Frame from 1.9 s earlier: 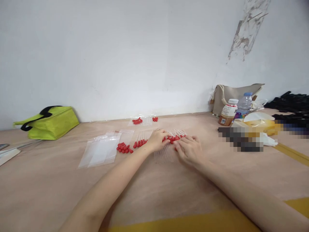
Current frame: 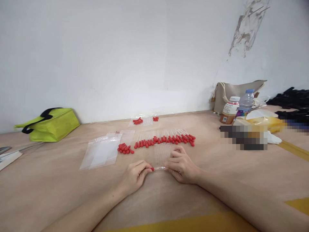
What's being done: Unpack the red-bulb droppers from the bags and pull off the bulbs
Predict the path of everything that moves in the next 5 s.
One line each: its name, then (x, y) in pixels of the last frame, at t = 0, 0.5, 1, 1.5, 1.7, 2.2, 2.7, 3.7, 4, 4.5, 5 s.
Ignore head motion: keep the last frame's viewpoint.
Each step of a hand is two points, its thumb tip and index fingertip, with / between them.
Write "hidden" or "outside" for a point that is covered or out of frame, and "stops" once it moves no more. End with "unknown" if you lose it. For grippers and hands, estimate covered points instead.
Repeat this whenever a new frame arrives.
red rubber bulb: (151, 169) (120, 137) (119, 143) hidden hidden hidden hidden hidden hidden hidden hidden
clear dropper tube: (160, 168) (175, 146) hidden hidden hidden hidden hidden hidden hidden hidden hidden
red rubber bulb: hidden hidden hidden hidden hidden hidden (148, 153) (153, 159) (153, 161) (133, 146) (119, 140)
clear dropper tube: hidden hidden hidden hidden hidden hidden (162, 149) (162, 158) (161, 161) (173, 143) hidden
left hand: (148, 167)/(151, 170) (119, 139)/(120, 134) (123, 143)/(122, 142) (123, 141)/(123, 140) (143, 143)/(141, 144) (156, 135)/(152, 139) (145, 155)/(145, 155) (153, 161)/(154, 159) (153, 162)/(154, 163) (134, 147)/(137, 143) (120, 141)/(116, 140)
right hand: (168, 165)/(168, 168) (179, 146)/(177, 146) (174, 149)/(173, 150) (177, 145)/(177, 148) (183, 137)/(183, 144) (183, 136)/(183, 144) (191, 130)/(185, 134) (166, 160)/(163, 156) (166, 160)/(166, 161) (176, 144)/(173, 143) (174, 149)/(171, 149)

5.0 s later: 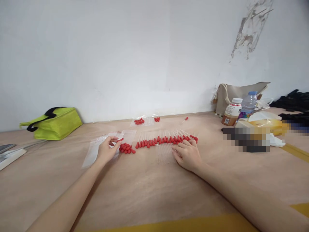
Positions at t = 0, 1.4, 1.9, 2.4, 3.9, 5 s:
red rubber bulb: (187, 119) (187, 119) (199, 135) (193, 127) (150, 161) (131, 137)
left hand: (121, 141)/(118, 139) (119, 140)/(119, 141) (118, 139)/(118, 138) (118, 139)/(117, 138) (150, 163)/(153, 163) (132, 138)/(130, 139)
right hand: (175, 150)/(172, 150) (190, 150)/(194, 148) (197, 126)/(196, 128) (192, 126)/(192, 126) (177, 156)/(176, 160) (177, 151)/(177, 152)

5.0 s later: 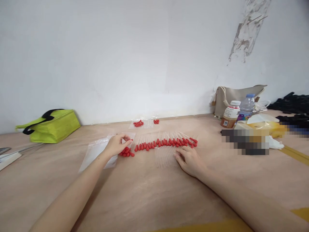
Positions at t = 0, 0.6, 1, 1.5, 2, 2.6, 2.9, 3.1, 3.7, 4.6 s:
red rubber bulb: hidden hidden hidden (134, 134) (152, 167) (155, 176) (156, 177) (142, 166) hidden hidden
clear dropper tube: hidden hidden hidden (139, 127) (160, 166) (162, 175) (164, 176) (172, 160) hidden hidden
left hand: (131, 141)/(130, 141) (137, 143)/(134, 145) (138, 142)/(135, 147) (138, 135)/(135, 142) (154, 169)/(155, 166) (155, 179)/(155, 178) (154, 180)/(155, 181) (143, 168)/(146, 168) (135, 146)/(133, 147) (141, 142)/(137, 146)
right hand: (177, 154)/(177, 155) (183, 152)/(182, 153) (181, 155)/(178, 154) (180, 151)/(178, 149) (164, 171)/(161, 160) (167, 174)/(168, 176) (171, 175)/(171, 178) (177, 162)/(177, 165) (186, 152)/(185, 155) (181, 153)/(176, 152)

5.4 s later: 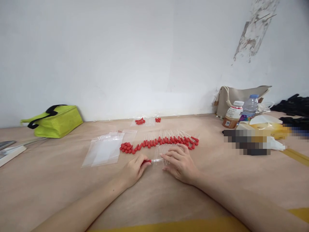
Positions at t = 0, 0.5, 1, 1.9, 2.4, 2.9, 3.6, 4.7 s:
red rubber bulb: (149, 161) (151, 168) (144, 160) hidden hidden hidden hidden hidden
clear dropper tube: (158, 160) (160, 167) (165, 159) hidden hidden hidden hidden hidden
left hand: (148, 163)/(149, 162) (149, 168)/(151, 171) (141, 161)/(145, 160) (136, 142)/(134, 144) (143, 138)/(142, 142) unknown
right hand: (165, 167)/(161, 156) (166, 166)/(166, 168) (174, 159)/(170, 160) (158, 155)/(161, 158) (152, 163)/(159, 159) (152, 162)/(157, 155) (175, 153)/(173, 154) (174, 149)/(173, 152)

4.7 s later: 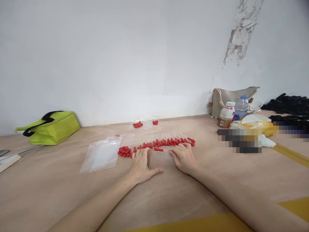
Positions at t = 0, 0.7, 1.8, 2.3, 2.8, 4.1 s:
red rubber bulb: (158, 150) (155, 167) (129, 146) (116, 145) hidden hidden
clear dropper tube: (168, 151) (162, 166) (180, 147) hidden hidden hidden
left hand: (161, 169)/(151, 151) (156, 168)/(156, 170) (128, 148)/(131, 144) (117, 147)/(113, 146) (121, 144)/(120, 145) (142, 135)/(141, 138)
right hand: (171, 151)/(170, 154) (167, 165)/(166, 167) (183, 146)/(186, 152) (182, 153)/(179, 152) (177, 154)/(176, 152) (181, 146)/(180, 150)

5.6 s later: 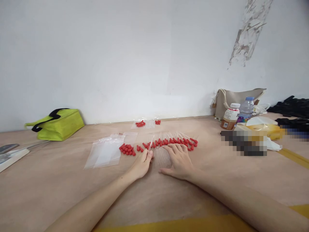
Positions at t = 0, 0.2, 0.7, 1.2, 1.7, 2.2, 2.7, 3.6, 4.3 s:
red rubber bulb: (148, 153) (147, 154) (152, 169) (150, 174) (145, 171) (138, 151) (130, 139) hidden hidden
clear dropper tube: (151, 143) (151, 144) (161, 169) (160, 173) (169, 165) (180, 147) hidden hidden hidden
left hand: (152, 151)/(152, 159) (152, 151)/(153, 159) (154, 171)/(153, 174) (151, 176)/(150, 179) (146, 173)/(147, 176) (135, 154)/(139, 148) (130, 141)/(128, 138) (151, 149)/(147, 145) (144, 147)/(145, 148)
right hand: (160, 172)/(163, 147) (158, 166)/(161, 146) (165, 171)/(162, 160) (166, 171)/(168, 174) (176, 163)/(177, 167) (185, 148)/(186, 155) (179, 154)/(180, 153) (183, 151)/(179, 150) (180, 151)/(179, 148)

